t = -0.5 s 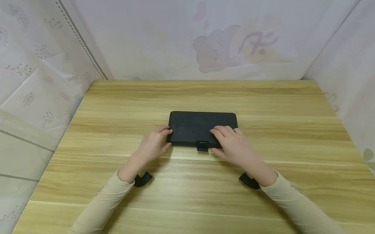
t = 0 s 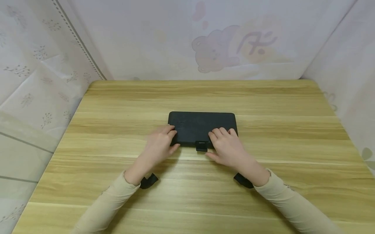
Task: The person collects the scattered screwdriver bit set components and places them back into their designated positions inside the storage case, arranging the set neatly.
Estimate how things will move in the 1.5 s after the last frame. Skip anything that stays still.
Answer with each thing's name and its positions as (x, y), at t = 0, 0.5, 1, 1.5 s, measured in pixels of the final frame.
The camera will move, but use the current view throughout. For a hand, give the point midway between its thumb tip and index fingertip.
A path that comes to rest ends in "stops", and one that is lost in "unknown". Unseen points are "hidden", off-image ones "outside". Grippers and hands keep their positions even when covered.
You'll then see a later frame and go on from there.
left hand: (184, 138) (207, 143) stops

